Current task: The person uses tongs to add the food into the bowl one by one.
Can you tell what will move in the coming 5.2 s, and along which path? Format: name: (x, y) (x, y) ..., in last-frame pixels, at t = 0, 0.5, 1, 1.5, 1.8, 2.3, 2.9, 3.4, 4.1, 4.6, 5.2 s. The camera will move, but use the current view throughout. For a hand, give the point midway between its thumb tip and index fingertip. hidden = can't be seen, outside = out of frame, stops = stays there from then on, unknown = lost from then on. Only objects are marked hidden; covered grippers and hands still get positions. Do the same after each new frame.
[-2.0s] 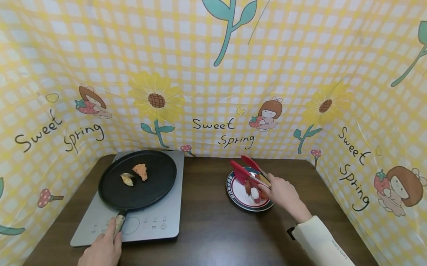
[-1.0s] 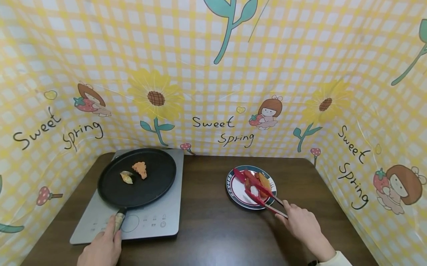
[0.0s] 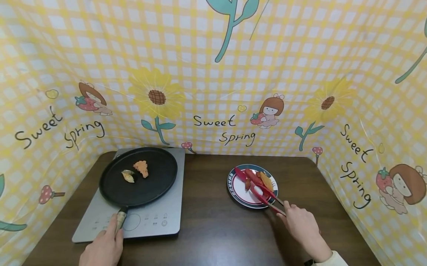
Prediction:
red and steel tongs: (270, 199) (272, 200) (272, 198) (273, 197) (273, 194) (267, 192) (247, 186) (224, 185) (193, 182) (183, 182) (180, 182)
purple and white food piece: (258, 191) (259, 191) hidden hidden hidden hidden (228, 168) (203, 168) (172, 167) (165, 169) (162, 168)
right hand: (273, 209) (274, 210) (272, 210) (269, 204) (269, 207) (264, 207) (245, 201) (222, 199) (191, 192) (181, 190) (178, 191)

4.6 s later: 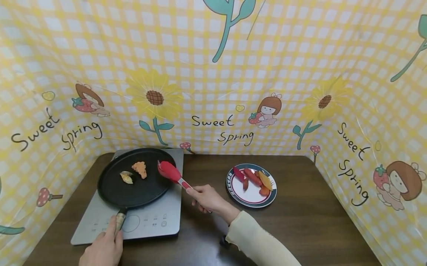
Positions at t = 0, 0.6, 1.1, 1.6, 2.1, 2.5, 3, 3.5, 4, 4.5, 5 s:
red and steel tongs: (182, 183) (179, 183) (175, 180) (171, 178) (169, 175) (169, 172) (171, 170) (173, 168) (186, 165) (214, 173) (242, 178)
purple and white food piece: (163, 169) (161, 169) (159, 169) (157, 168) (155, 165) (156, 162) stops
right hand: (180, 191) (177, 191) (176, 186) (172, 184) (170, 183) (169, 179) (171, 177) (174, 176) (188, 174) (214, 183) (238, 185)

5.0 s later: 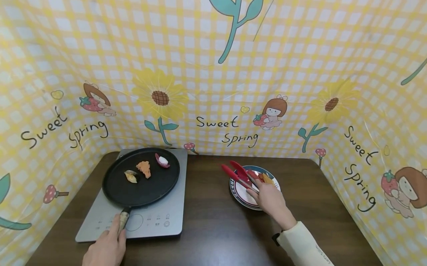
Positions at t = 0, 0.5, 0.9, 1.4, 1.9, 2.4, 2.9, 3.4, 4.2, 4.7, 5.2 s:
red and steel tongs: (246, 180) (254, 186) (256, 187) (256, 186) (257, 183) (257, 184) (245, 182) (228, 182) (182, 187) (167, 191) (160, 193)
red meat chunk: (242, 176) (242, 176) (242, 176) (243, 175) (243, 173) (242, 171) (228, 168) (210, 166) (160, 174) (145, 180) (137, 183)
right hand: (242, 186) (253, 194) (254, 196) (253, 194) (252, 191) (251, 189) (240, 187) (224, 189) (183, 193) (170, 197) (164, 201)

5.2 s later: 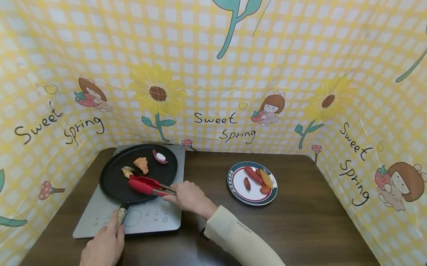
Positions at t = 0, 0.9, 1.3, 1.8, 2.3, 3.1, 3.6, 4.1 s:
red and steel tongs: (158, 189) (147, 191) (143, 190) (139, 187) (138, 184) (135, 184) (139, 180) (174, 172)
red meat chunk: (135, 180) (123, 181) (120, 182) (118, 179) stops
right hand: (162, 197) (151, 196) (148, 195) (143, 191) (142, 189) (140, 190) (144, 185) (177, 182)

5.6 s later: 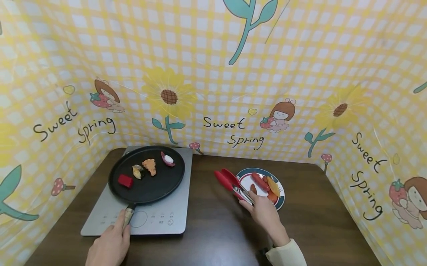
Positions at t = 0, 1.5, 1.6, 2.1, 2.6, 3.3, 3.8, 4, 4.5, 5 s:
red and steel tongs: (238, 189) (267, 202) (267, 202) (267, 205) (268, 203) (267, 204) (265, 202) (266, 202) (265, 199) (261, 194)
small reddish-brown food piece: (254, 189) (254, 189) (254, 189) (254, 189) (254, 189) (253, 190) (251, 190) (252, 189) (250, 185) (245, 180)
right hand: (235, 196) (265, 209) (265, 209) (268, 214) (268, 214) (266, 214) (265, 214) (266, 214) (263, 207) (259, 203)

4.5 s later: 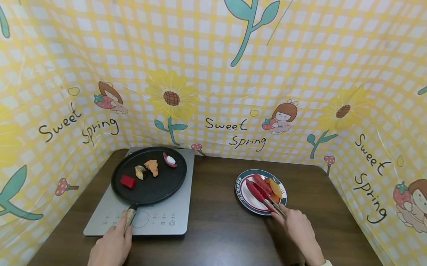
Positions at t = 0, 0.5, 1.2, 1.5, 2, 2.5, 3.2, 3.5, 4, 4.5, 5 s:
red and steel tongs: (267, 200) (263, 196) (256, 191) (251, 188) (242, 189) (232, 187) (211, 184) (203, 182) (191, 177) (184, 172) (179, 166)
small reddish-brown food piece: (252, 186) (246, 181) (239, 174) (233, 172) (224, 172) (213, 171) (191, 169) (182, 169) (170, 164) (163, 159) (159, 155)
right hand: (265, 209) (261, 204) (254, 198) (249, 195) (240, 196) (231, 196) (212, 191) (204, 189) (193, 186) (185, 177) (181, 172)

